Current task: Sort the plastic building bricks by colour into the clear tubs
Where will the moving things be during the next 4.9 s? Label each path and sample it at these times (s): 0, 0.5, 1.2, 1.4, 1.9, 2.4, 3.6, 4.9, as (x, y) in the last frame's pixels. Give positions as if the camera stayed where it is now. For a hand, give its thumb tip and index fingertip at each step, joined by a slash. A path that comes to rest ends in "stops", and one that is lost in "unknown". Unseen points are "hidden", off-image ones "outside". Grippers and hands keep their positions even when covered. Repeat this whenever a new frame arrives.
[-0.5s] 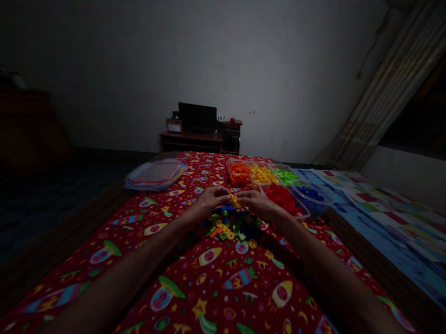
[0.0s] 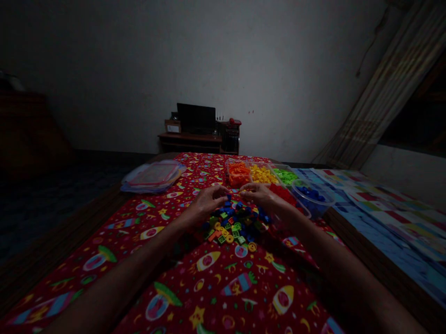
pile of mixed-colour bricks: (233, 226) (233, 226) (223, 223) (226, 224) (233, 220) stops
handful of yellow bricks: hidden hidden hidden hidden (225, 226) (231, 225) hidden (228, 207)
left hand: (229, 199)/(229, 195) (212, 190)/(214, 190) (204, 221)/(201, 205) (221, 242)/(214, 210) (220, 216)/(222, 217) (223, 218)/(218, 221) unknown
right hand: (238, 194)/(240, 195) (258, 163)/(259, 161) (235, 238)/(228, 215) (234, 235)/(228, 215) (238, 232)/(234, 233) (237, 226)/(237, 229) (227, 225)/(221, 223) (220, 207)/(224, 212)

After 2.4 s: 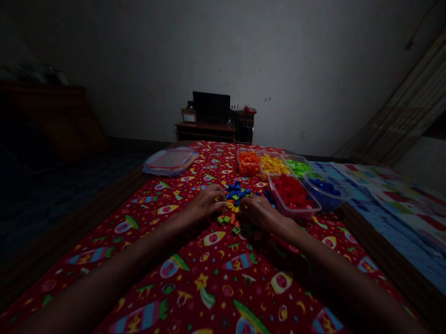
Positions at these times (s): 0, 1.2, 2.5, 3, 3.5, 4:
handful of yellow bricks: (236, 210) hidden (235, 192) (266, 158) hidden hidden
right hand: (243, 212)/(242, 214) (233, 210)/(228, 207) (226, 192)/(230, 197) (264, 152)/(269, 155) (255, 189)/(259, 195) (265, 233)/(254, 229)

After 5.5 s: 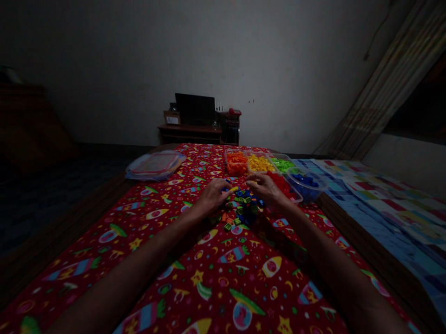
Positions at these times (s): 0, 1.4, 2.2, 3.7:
handful of yellow bricks: (233, 189) (247, 190) (238, 199) (249, 178)
left hand: (234, 193)/(232, 193) (207, 193)/(208, 196) (210, 207)/(214, 201) (220, 180)/(222, 177)
right hand: (245, 182)/(244, 184) (243, 191)/(249, 196) (236, 201)/(237, 204) (245, 172)/(248, 178)

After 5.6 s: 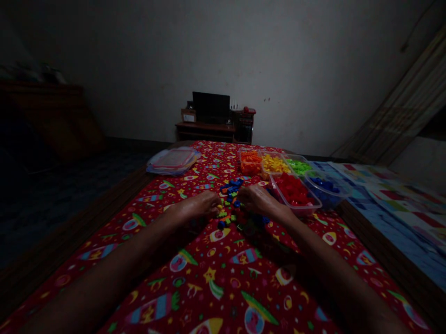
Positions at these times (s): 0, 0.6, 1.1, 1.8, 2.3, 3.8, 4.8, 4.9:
handful of yellow bricks: hidden (219, 216) (225, 193) (266, 174) hidden hidden hidden hidden
left hand: (217, 210)/(216, 212) (221, 198)/(219, 198) (228, 197)/(226, 193) (218, 186)/(216, 189) (216, 190)/(217, 190) (223, 186)/(225, 184) (233, 180)/(239, 164) (234, 181)/(238, 159)
right hand: (246, 202)/(245, 206) (220, 220)/(222, 221) (233, 196)/(232, 198) (265, 174)/(267, 181) (273, 156)/(274, 152) (241, 179)/(237, 182) (231, 169)/(233, 172) (230, 173)/(233, 174)

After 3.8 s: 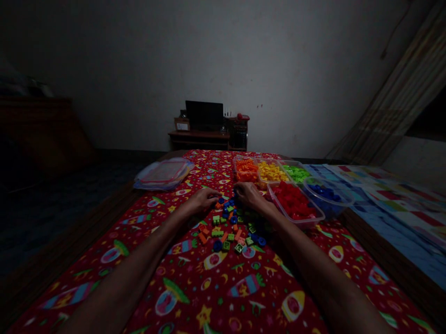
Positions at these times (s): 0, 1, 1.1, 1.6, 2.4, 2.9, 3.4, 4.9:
pile of mixed-colour bricks: (231, 227) (231, 227) (231, 227) (231, 227) (231, 227) (231, 227) (231, 227) (246, 221)
handful of blue bricks: (236, 193) (231, 191) (229, 190) (301, 159) hidden hidden hidden hidden
left hand: (219, 199)/(221, 197) (229, 193)/(234, 175) (230, 194)/(233, 170) (223, 193)/(224, 183) (229, 204)/(232, 199) (224, 200)/(225, 192) (225, 196)/(223, 190) (263, 231)/(269, 223)
right hand: (238, 191)/(234, 194) (226, 182)/(228, 184) (225, 186)/(229, 187) (297, 162)/(294, 159) (251, 188)/(244, 186) (249, 200)/(241, 197) (238, 207)/(237, 208) (306, 163)/(304, 160)

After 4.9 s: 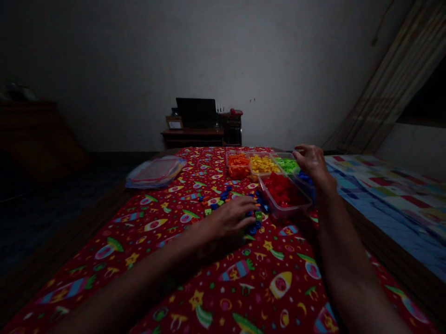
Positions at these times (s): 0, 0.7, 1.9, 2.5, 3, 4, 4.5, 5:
pile of mixed-colour bricks: (233, 212) (226, 204) (217, 214) (217, 214) (217, 214) (217, 214) (221, 212) (224, 210)
left hand: (252, 220)/(259, 213) (257, 209)/(256, 197) (214, 190)/(216, 190) (218, 191)/(219, 184) (223, 186)/(223, 180) (217, 190)/(216, 187) (217, 239)/(210, 205) (220, 190)/(219, 185)
right hand: (294, 153)/(292, 151) (261, 162)/(258, 166) (238, 198)/(234, 195) (236, 190)/(234, 191) (233, 193)/(229, 186) (299, 157)/(298, 155) (236, 197)/(232, 193) (242, 196)/(238, 195)

